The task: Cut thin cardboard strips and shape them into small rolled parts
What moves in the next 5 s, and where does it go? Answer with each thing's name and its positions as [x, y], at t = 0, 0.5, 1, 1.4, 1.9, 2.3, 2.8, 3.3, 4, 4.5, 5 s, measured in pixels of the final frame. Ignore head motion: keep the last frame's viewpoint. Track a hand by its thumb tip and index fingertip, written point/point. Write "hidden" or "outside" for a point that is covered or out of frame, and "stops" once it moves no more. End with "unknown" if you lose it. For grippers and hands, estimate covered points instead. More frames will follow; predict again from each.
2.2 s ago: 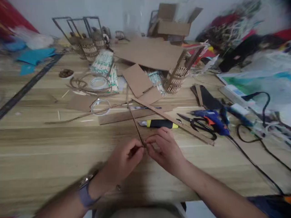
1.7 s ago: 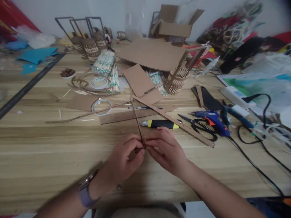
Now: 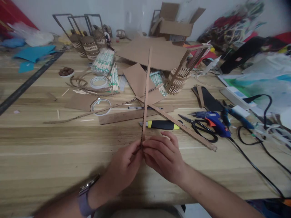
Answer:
thin cardboard strip: [146, 100] [151, 109] [147, 115] [146, 115] [149, 116] stops
left hand: [142, 149]/[149, 147] [142, 150]/[150, 149] [143, 148]/[143, 159] [143, 148]/[144, 159] [143, 147]/[146, 160] [143, 148]/[145, 161] [143, 149]/[144, 163] [143, 150]/[144, 165] [143, 152]/[144, 166] [143, 152]/[144, 166] [143, 149]/[144, 164]
right hand: [146, 151]/[143, 154] [149, 148]/[147, 151] [151, 144]/[148, 148] [151, 145]/[148, 147] [144, 152]/[144, 148] [149, 147]/[144, 147] [148, 149]/[144, 148] [148, 148]/[146, 150] [148, 150]/[147, 154] [150, 149]/[147, 153] [151, 148]/[149, 153]

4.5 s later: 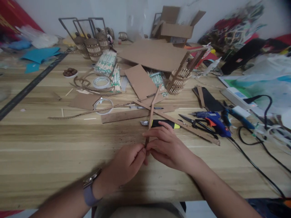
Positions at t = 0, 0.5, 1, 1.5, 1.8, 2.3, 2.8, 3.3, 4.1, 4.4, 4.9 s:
thin cardboard strip: [151, 115] [152, 115] [150, 114] [144, 115] [139, 117] [143, 112] [134, 107] [143, 107] [147, 109] [147, 110] [149, 111]
black and yellow utility knife: [161, 124] [161, 124] [161, 124] [161, 124] [161, 124] [161, 124] [159, 129] [158, 141] [156, 145] [156, 145] [158, 147]
left hand: [144, 149]/[145, 163] [144, 147]/[145, 161] [143, 146]/[145, 150] [142, 146]/[144, 151] [143, 148]/[145, 152] [140, 141]/[142, 144] [135, 132]/[134, 138] [132, 131]/[134, 138] [135, 134]/[136, 143] [136, 135]/[137, 143] [136, 138]/[138, 147]
right hand: [151, 147]/[148, 150] [152, 145]/[150, 150] [147, 144]/[145, 142] [149, 146]/[146, 145] [149, 145]/[147, 145] [151, 137]/[150, 125] [157, 132]/[151, 122] [147, 144]/[145, 128] [147, 147]/[138, 133] [146, 147]/[138, 134] [148, 151]/[138, 136]

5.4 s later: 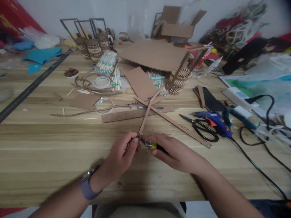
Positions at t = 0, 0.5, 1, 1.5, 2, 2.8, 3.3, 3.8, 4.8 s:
thin cardboard strip: [148, 110] [149, 110] [147, 110] [146, 107] [147, 112] [146, 115] [146, 113] [145, 115] [144, 115]
black and yellow utility knife: [159, 147] [157, 148] [158, 149] [164, 137] [170, 138] stops
left hand: [137, 138]/[138, 146] [137, 138]/[139, 146] [138, 139]/[140, 145] [136, 131]/[139, 134] [142, 141]/[144, 145] [145, 147]/[147, 152] [145, 145]/[149, 144] [141, 147]/[144, 152] [142, 149]/[142, 156]
right hand: [150, 152]/[139, 137] [148, 150]/[138, 136] [149, 152]/[139, 137] [156, 140]/[153, 131] [144, 148]/[144, 137] [151, 141]/[150, 144] [148, 143]/[145, 144] [147, 144]/[146, 146] [149, 144]/[147, 147]

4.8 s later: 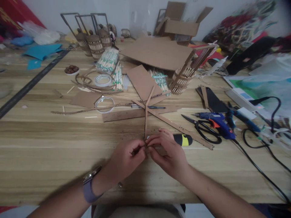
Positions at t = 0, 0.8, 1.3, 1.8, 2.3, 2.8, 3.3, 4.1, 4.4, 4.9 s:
thin cardboard strip: [146, 115] [146, 115] [144, 116] [144, 116] [149, 111] [158, 113] [158, 112] [148, 119] [144, 120] [143, 116]
left hand: [143, 150]/[143, 157] [143, 148]/[144, 155] [141, 147]/[140, 156] [141, 149]/[141, 158] [144, 143]/[151, 145] [142, 145]/[147, 150] [142, 147]/[146, 153] [146, 146]/[153, 143] [145, 142]/[149, 147] [143, 145]/[143, 149]

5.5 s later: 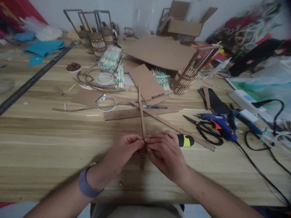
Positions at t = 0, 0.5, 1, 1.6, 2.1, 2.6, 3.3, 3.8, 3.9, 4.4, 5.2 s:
thin cardboard strip: [143, 122] [141, 123] [144, 126] [143, 126] [146, 121] [150, 120] [146, 126] [148, 124] stops
left hand: [146, 143]/[145, 149] [142, 146]/[142, 151] [145, 144]/[148, 146] [146, 146]/[147, 147] [149, 144]/[154, 143] [147, 145]/[152, 149] [150, 143]/[155, 139] [148, 144]/[154, 142] [147, 144]/[154, 142] [148, 143]/[155, 142] [149, 143]/[154, 140]
right hand: [150, 147]/[148, 150] [150, 145]/[149, 148] [153, 143]/[151, 145] [152, 144]/[151, 147] [153, 143]/[151, 144] [154, 143]/[152, 144] [152, 144]/[148, 146] [150, 144]/[147, 147] [151, 145]/[147, 147] [152, 142]/[149, 144] [154, 140]/[151, 143]

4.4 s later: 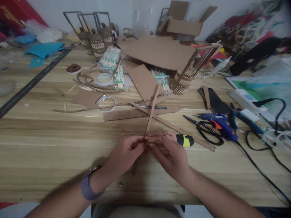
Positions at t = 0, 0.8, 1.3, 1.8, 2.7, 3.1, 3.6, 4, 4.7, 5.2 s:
thin cardboard strip: [149, 124] [149, 123] [145, 124] [141, 121] [148, 125] [150, 126] [151, 126] stops
black and yellow utility knife: [174, 140] [174, 140] [174, 140] [167, 137] [165, 147] [165, 148] [165, 149] [164, 150] [168, 151] [165, 151]
left hand: [147, 144]/[154, 142] [148, 144]/[154, 140] [145, 137]/[146, 145] [141, 133]/[143, 136] [142, 138]/[142, 147] [142, 140]/[141, 149] [141, 140]/[141, 150] [140, 141]/[139, 150] [140, 143]/[140, 152] [142, 143]/[145, 151]
right hand: [151, 143]/[148, 145] [153, 141]/[150, 144] [153, 141]/[151, 134] [159, 138]/[155, 128] [151, 147]/[145, 133] [151, 148]/[144, 134] [151, 149]/[144, 136] [151, 151]/[143, 138] [154, 152]/[142, 135] [152, 153]/[143, 139]

